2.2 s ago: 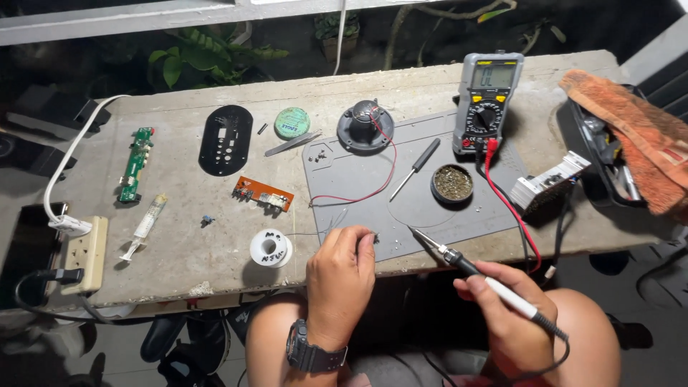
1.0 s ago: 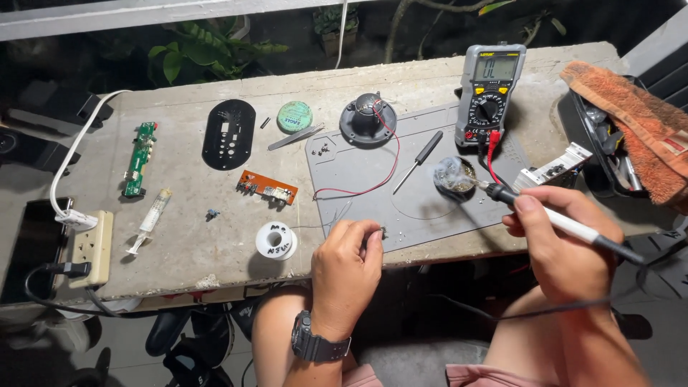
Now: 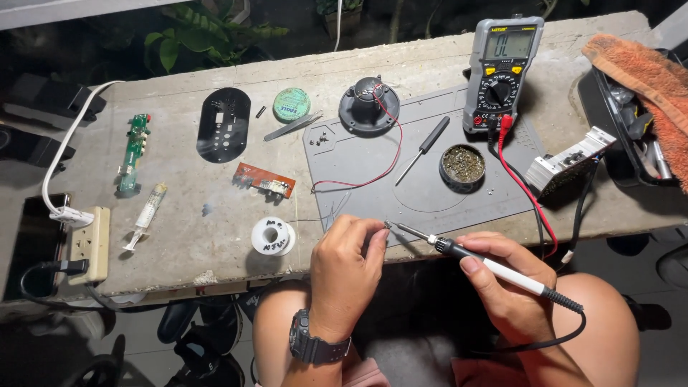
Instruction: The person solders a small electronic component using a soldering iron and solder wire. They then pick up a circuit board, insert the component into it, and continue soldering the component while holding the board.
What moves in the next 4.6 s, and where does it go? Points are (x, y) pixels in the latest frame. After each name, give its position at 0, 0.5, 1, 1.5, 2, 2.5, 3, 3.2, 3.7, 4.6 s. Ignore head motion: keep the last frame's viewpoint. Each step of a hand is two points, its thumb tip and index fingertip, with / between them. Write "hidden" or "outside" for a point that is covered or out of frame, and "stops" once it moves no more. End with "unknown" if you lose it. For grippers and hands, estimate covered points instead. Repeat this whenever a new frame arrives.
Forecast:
white and black soldering iron: (484, 263) (485, 261) (478, 265) (478, 265) (497, 258) (590, 262) (493, 262) (496, 257) (529, 207) (484, 253)
small dark electronic component: (387, 225) (388, 225) (388, 225) (388, 225) (388, 223) (372, 214) (375, 214) stops
left hand: (382, 232)/(382, 231) (383, 232)/(383, 230) (383, 231)/(383, 231) (382, 231)/(383, 231) (381, 231)/(385, 224) (362, 230)/(368, 227) (363, 229)/(371, 225) (362, 229)/(369, 228) stops
right hand: (466, 260)/(463, 247) (466, 259)/(464, 243) (461, 263)/(459, 249) (461, 264)/(459, 249) (482, 251)/(478, 242) (560, 247)/(582, 225) (468, 251)/(465, 237) (475, 256)/(478, 237) (509, 201)/(515, 186) (472, 249)/(468, 237)

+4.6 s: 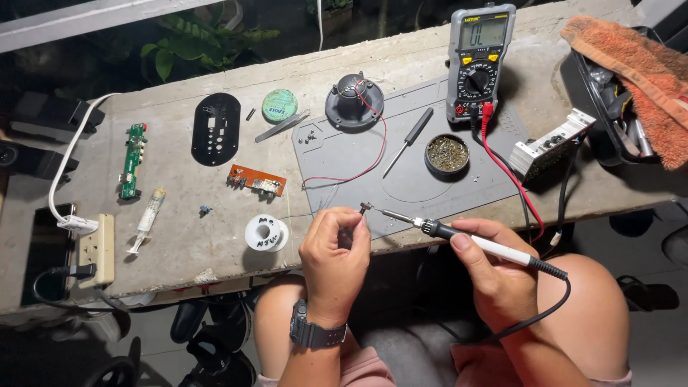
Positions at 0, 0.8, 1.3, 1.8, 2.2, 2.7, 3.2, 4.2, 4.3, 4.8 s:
white and black soldering iron: (471, 240) (468, 239) (465, 239) (474, 240) (482, 244) (489, 239) (487, 244) (490, 238) (489, 238) (483, 241)
small dark electronic component: (365, 207) (366, 206) (365, 207) (366, 207) (356, 209) (370, 216) (372, 220) (372, 212) stops
left hand: (356, 220)/(358, 225) (358, 219)/(359, 225) (357, 220)/(360, 224) (354, 220)/(357, 223) (350, 218)/(348, 211) (359, 220)/(364, 215) (362, 220)/(365, 216) (363, 220)/(365, 217) stops
right hand: (458, 237)/(456, 225) (456, 238)/(453, 226) (454, 238)/(452, 226) (460, 235)/(460, 225) (474, 244)/(471, 229) (485, 237)/(477, 225) (482, 240)/(472, 232) (487, 233)/(476, 226) (485, 234)/(475, 226) (478, 236)/(471, 227)

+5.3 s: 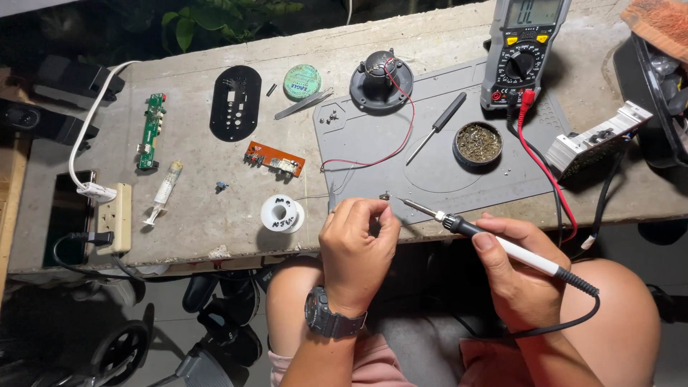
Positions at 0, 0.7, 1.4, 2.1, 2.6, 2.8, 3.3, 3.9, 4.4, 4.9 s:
white and black soldering iron: (495, 241) (485, 240) (492, 240) (495, 236) (493, 236) (495, 233) (504, 235) (507, 242) (511, 236) (512, 238)
left hand: (380, 212)/(384, 211) (382, 212)/(387, 214) (377, 209)/(382, 209) (377, 206)/(379, 209) (380, 207)/(383, 210) (381, 208)/(382, 211) (373, 205)/(372, 203) (379, 205)/(375, 200) (384, 210)/(375, 209) (385, 212)/(376, 212)
right hand: (481, 234)/(483, 222) (473, 235)/(476, 223) (479, 233)/(481, 221) (483, 231)/(482, 221) (479, 229)/(479, 220) (483, 228)/(482, 217) (497, 226)/(490, 219) (507, 234)/(494, 229) (509, 231)/(497, 223) (511, 230)/(495, 225)

